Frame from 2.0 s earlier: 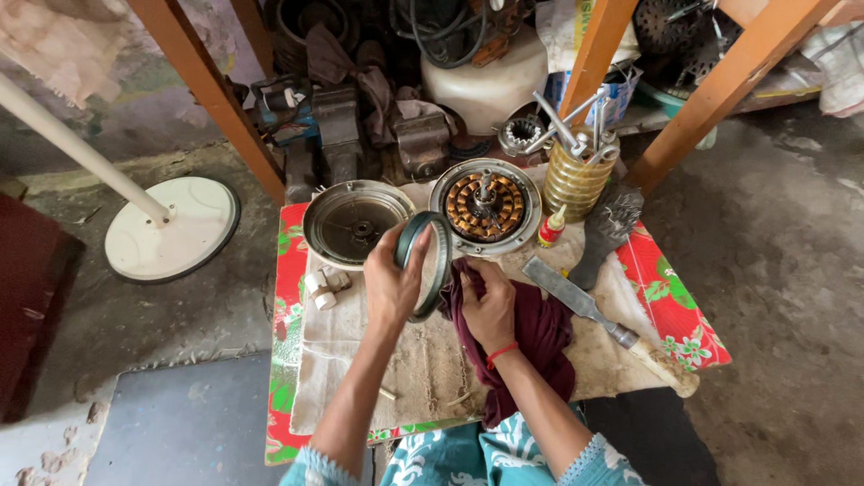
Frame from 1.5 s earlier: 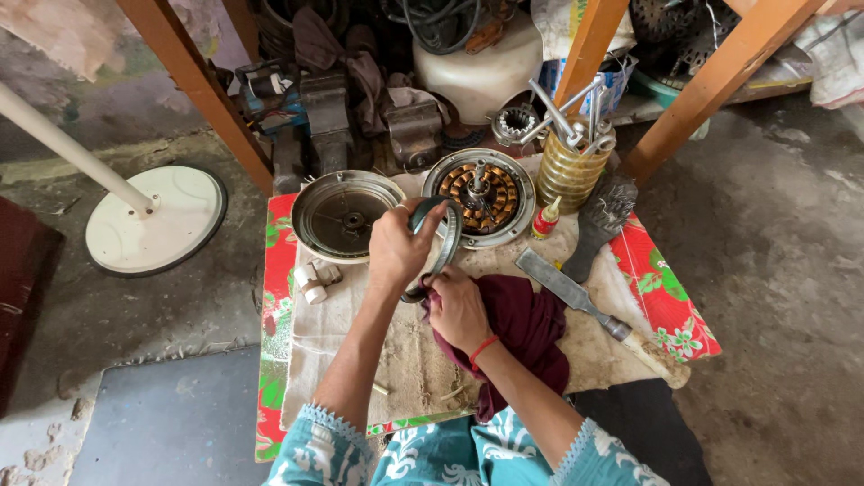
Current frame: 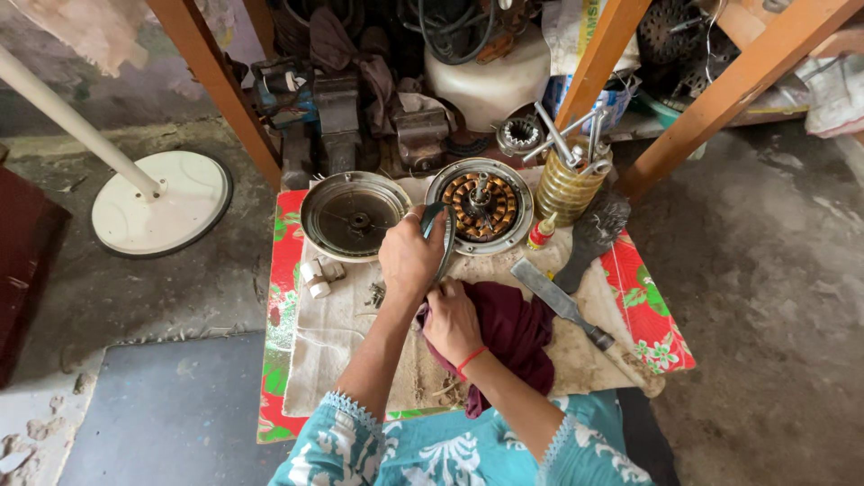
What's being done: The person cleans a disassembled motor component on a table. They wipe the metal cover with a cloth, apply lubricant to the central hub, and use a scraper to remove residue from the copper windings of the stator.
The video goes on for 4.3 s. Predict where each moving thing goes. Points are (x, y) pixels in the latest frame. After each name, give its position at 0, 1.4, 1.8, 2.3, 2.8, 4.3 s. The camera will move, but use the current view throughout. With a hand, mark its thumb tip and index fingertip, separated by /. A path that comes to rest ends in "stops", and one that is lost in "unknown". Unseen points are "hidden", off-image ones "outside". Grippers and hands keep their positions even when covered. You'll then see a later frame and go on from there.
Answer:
teal metal rotor ring: (437, 246) (413, 246) (413, 250) (414, 245) (427, 250) (426, 266)
left hand: (442, 210)/(424, 210) (413, 205)/(401, 198) (410, 208)/(398, 199) (412, 207)/(400, 199) (425, 214)/(410, 204) (437, 255)/(429, 235)
right hand: (433, 308)/(430, 293) (416, 300)/(417, 298) (427, 295)/(424, 282) (412, 297)/(413, 290) (424, 317)/(430, 295) (544, 257)/(535, 252)

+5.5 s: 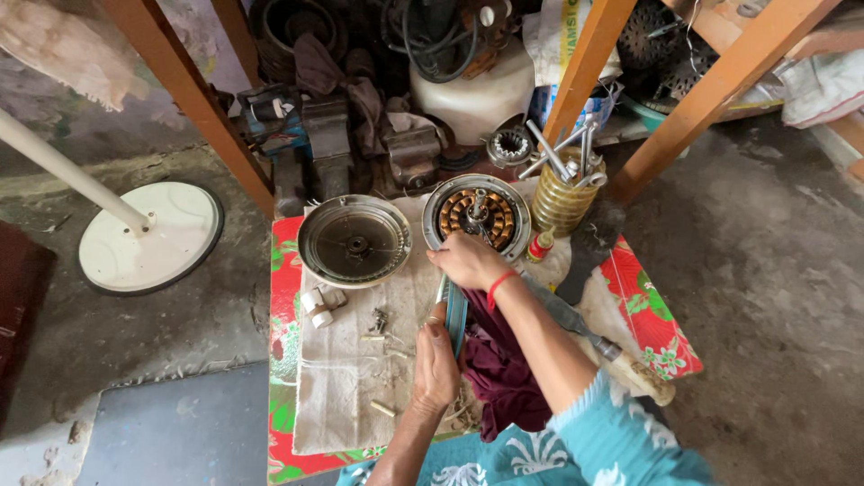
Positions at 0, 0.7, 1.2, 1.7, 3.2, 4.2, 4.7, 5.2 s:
teal metal rotor ring: (452, 316) (452, 329) (453, 338) hidden (491, 347) (421, 307) (459, 295) (455, 296)
maroon cloth: (502, 364) (536, 359) (497, 356) (547, 352) (520, 357) (522, 378) (522, 379) (526, 373)
left hand: (433, 330)/(446, 310) (426, 330)/(459, 307) (422, 363)/(450, 347) (438, 314)/(454, 286) (475, 379)/(472, 355) (389, 285)/(397, 294) (415, 269)/(429, 280) (428, 276)/(400, 272)
right hand: (426, 251)/(448, 272) (445, 306)/(445, 282) (445, 266)/(443, 293) (455, 287)/(462, 280) (473, 272)/(466, 289) (521, 328)/(520, 347) (536, 326)/(535, 345) (542, 322)/(538, 340)

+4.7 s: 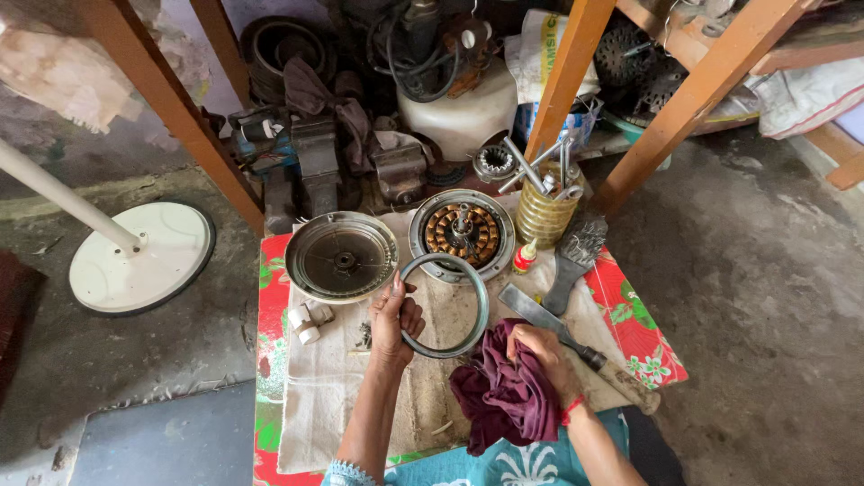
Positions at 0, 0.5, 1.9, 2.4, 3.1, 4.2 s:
maroon cloth: (505, 387) (508, 381) (497, 377) (496, 374) (501, 366) (498, 391)
round metal motor cover: (343, 257) (343, 257) (417, 296) (428, 302) (433, 300) (442, 303)
left hand: (397, 280)/(412, 291) (411, 287)/(384, 284) (363, 307)/(370, 294) (372, 308)/(384, 302) (393, 305)/(386, 298) (387, 302)/(398, 300)
right hand: (518, 334)/(517, 353) (523, 330)/(520, 347) (526, 372)/(544, 329) (501, 308)/(519, 284) (463, 313)/(464, 281) (449, 329)/(452, 319)

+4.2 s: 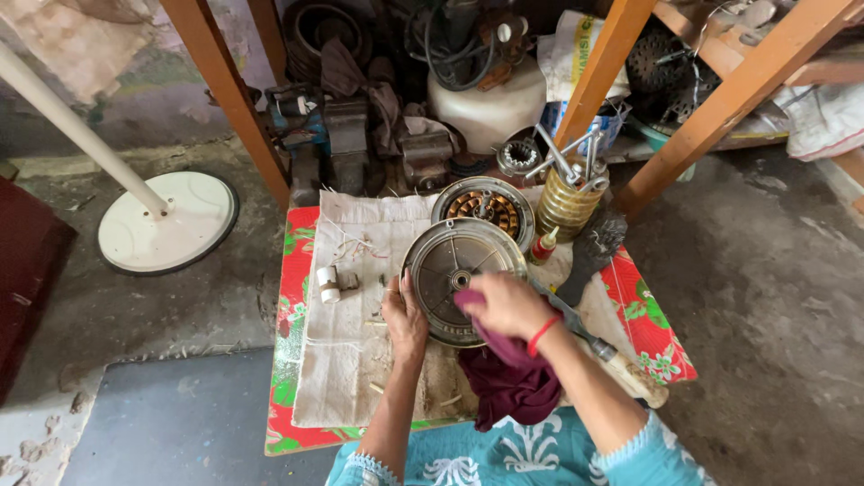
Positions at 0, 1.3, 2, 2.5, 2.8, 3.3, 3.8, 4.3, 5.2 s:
round metal motor cover: (462, 281) (423, 266) (441, 284) (443, 284) (443, 283) (443, 280) (443, 284) (450, 281) (452, 278)
chisel scraper with pale handle: (591, 342) (591, 342) (603, 319) (504, 237) (476, 261) (495, 252) (466, 262) (551, 251) (462, 259)
left hand: (407, 278)/(416, 278) (383, 292)/(387, 281) (385, 294)/(396, 285) (392, 291)/(386, 279) (411, 293)/(375, 267) (409, 294)/(377, 266) (410, 295)/(379, 265) (406, 289)/(396, 278) (398, 287)/(392, 277)
right hand: (467, 306)/(470, 297) (527, 387)/(526, 346) (598, 342)/(607, 328) (470, 258)/(469, 242) (452, 275)/(452, 260) (460, 269)/(459, 253) (447, 272)/(447, 256) (506, 261)/(513, 246) (451, 274)/(450, 259)

